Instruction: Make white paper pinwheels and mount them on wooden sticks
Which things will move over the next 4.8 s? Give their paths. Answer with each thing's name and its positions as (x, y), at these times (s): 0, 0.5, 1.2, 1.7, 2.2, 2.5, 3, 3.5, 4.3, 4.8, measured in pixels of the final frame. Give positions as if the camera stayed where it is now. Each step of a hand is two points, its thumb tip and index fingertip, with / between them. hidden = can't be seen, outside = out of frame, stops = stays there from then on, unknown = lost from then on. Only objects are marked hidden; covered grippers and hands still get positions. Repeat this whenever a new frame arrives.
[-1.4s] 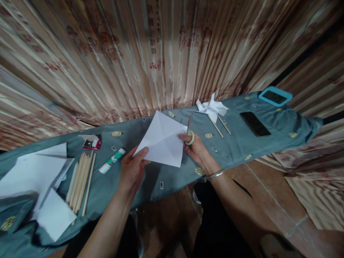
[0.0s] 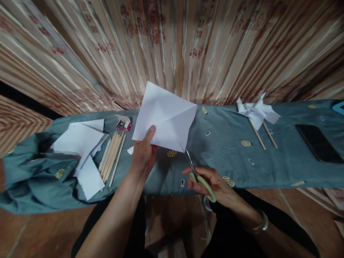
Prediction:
creased white paper square: (165, 120) (171, 123) (172, 123) (173, 123) (173, 124) (173, 124) (176, 126) (179, 129) (181, 130) (183, 132)
left hand: (158, 124)/(152, 120) (162, 127)/(157, 121) (162, 128)/(159, 122) (165, 127)/(159, 122) (164, 128)/(159, 123) (165, 128)/(160, 124) (168, 130)/(161, 125) (170, 132)/(167, 131) (173, 135)/(170, 136) (175, 136)/(172, 135)
right hand: (191, 187)/(183, 177) (189, 186)/(185, 175) (189, 185)/(185, 175) (189, 184)/(186, 175) (189, 184)/(187, 175) (189, 184)/(187, 175) (189, 182)/(187, 174) (190, 182)/(187, 172) (190, 180)/(186, 171) (191, 178)/(188, 172)

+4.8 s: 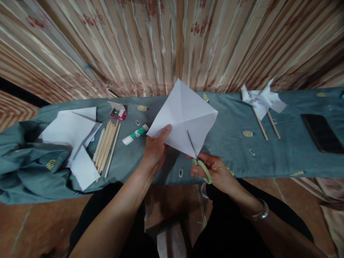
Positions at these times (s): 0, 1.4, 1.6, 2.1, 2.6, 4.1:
creased white paper square: (182, 120) (185, 123) (185, 123) (185, 123) (182, 121) (192, 125)
green-handled scissors: (197, 158) (199, 159) (199, 159) (199, 158) (196, 158) (222, 130)
left hand: (173, 125)/(170, 124) (176, 127)/(173, 126) (176, 127)/(172, 126) (176, 127)/(173, 127) (173, 125)/(170, 124) (201, 145)/(197, 138)
right hand: (189, 169)/(186, 163) (189, 168)/(186, 164) (188, 168)/(186, 164) (188, 168)/(188, 165) (188, 169)/(185, 164) (204, 134)/(210, 132)

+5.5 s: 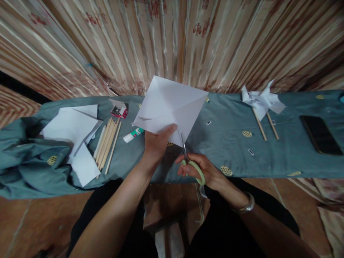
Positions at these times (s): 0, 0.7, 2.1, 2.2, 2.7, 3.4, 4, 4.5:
creased white paper square: (171, 110) (172, 110) (171, 109) (171, 110) (172, 111) (176, 115) (177, 119) (179, 121)
left hand: (177, 124)/(169, 117) (177, 125)/(171, 119) (176, 124)/(169, 119) (176, 124)/(169, 119) (175, 126)/(171, 127) (179, 130)/(176, 127) (181, 134)/(178, 133) (182, 137)/(178, 133)
right hand: (180, 169)/(177, 165) (179, 168)/(177, 165) (178, 168)/(179, 164) (178, 168)/(179, 164) (178, 168)/(180, 164) (180, 167)/(181, 162) stops

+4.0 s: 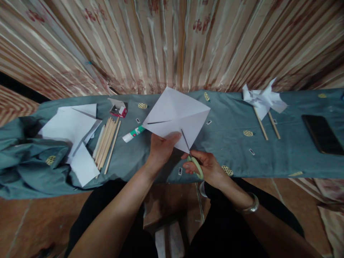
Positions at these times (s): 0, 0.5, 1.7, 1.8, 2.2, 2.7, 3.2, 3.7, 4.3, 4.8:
creased white paper square: (177, 118) (179, 120) (181, 122) (181, 122) (180, 122) (180, 121) (170, 113) (173, 117) stops
green-handled scissors: (191, 155) (192, 155) (192, 154) (192, 154) (192, 154) (192, 155) (207, 158) (210, 147) (190, 153) (189, 154)
left hand: (181, 133)/(178, 133) (182, 136)/(178, 133) (185, 138)/(180, 138) (185, 139)/(179, 138) (184, 139)/(179, 135) (183, 138)/(179, 133) (172, 130)/(170, 128) (177, 133)/(175, 132) (179, 134)/(177, 134) (180, 133)/(175, 128)
right hand: (180, 167)/(182, 161) (180, 165)/(183, 163) (182, 162)/(188, 165) (182, 163)/(189, 166) (181, 163)/(187, 166) (181, 164)/(185, 164) (197, 167)/(200, 165) (203, 157)/(198, 153) (183, 164)/(184, 164) (185, 164)/(184, 166)

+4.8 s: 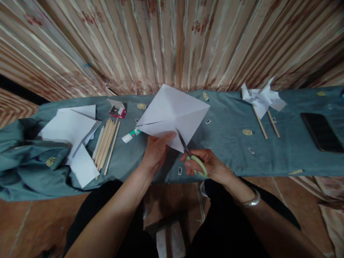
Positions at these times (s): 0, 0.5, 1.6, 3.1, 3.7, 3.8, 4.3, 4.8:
creased white paper square: (173, 117) (177, 120) (178, 120) (188, 132) (193, 119) (190, 119) (161, 108) (167, 109)
green-handled scissors: (189, 153) (189, 153) (190, 153) (233, 126) (225, 127) (223, 126) (191, 151) (190, 158)
left hand: (179, 133)/(174, 128) (182, 136)/(178, 131) (183, 137)/(178, 134) (182, 145)/(183, 139) (178, 129)/(183, 129) (188, 136)/(187, 134) (170, 124)/(163, 117) (173, 125)/(169, 118)
right hand: (184, 163)/(183, 166) (179, 164)/(181, 161) (178, 161)/(180, 161) (223, 127)/(217, 126) (209, 128)/(212, 125) (206, 128)/(208, 125) (186, 159)/(181, 157) (183, 170)/(180, 165)

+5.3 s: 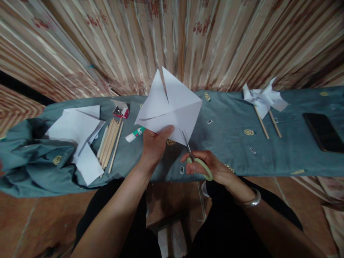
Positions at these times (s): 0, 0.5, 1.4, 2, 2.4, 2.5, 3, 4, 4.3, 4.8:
creased white paper square: (170, 110) (169, 109) (172, 112) (171, 112) (174, 116) (174, 116) (177, 118) (180, 119) stops
left hand: (176, 125)/(172, 119) (174, 125)/(171, 123) (176, 128)/(174, 128) (176, 128)/(173, 128) (178, 131)/(176, 130) (179, 131)/(177, 130) (180, 133)/(179, 131) (183, 136)/(179, 132) stops
right hand: (185, 167)/(183, 164) (183, 170)/(183, 164) (183, 170)/(183, 162) (183, 169)/(184, 161) stops

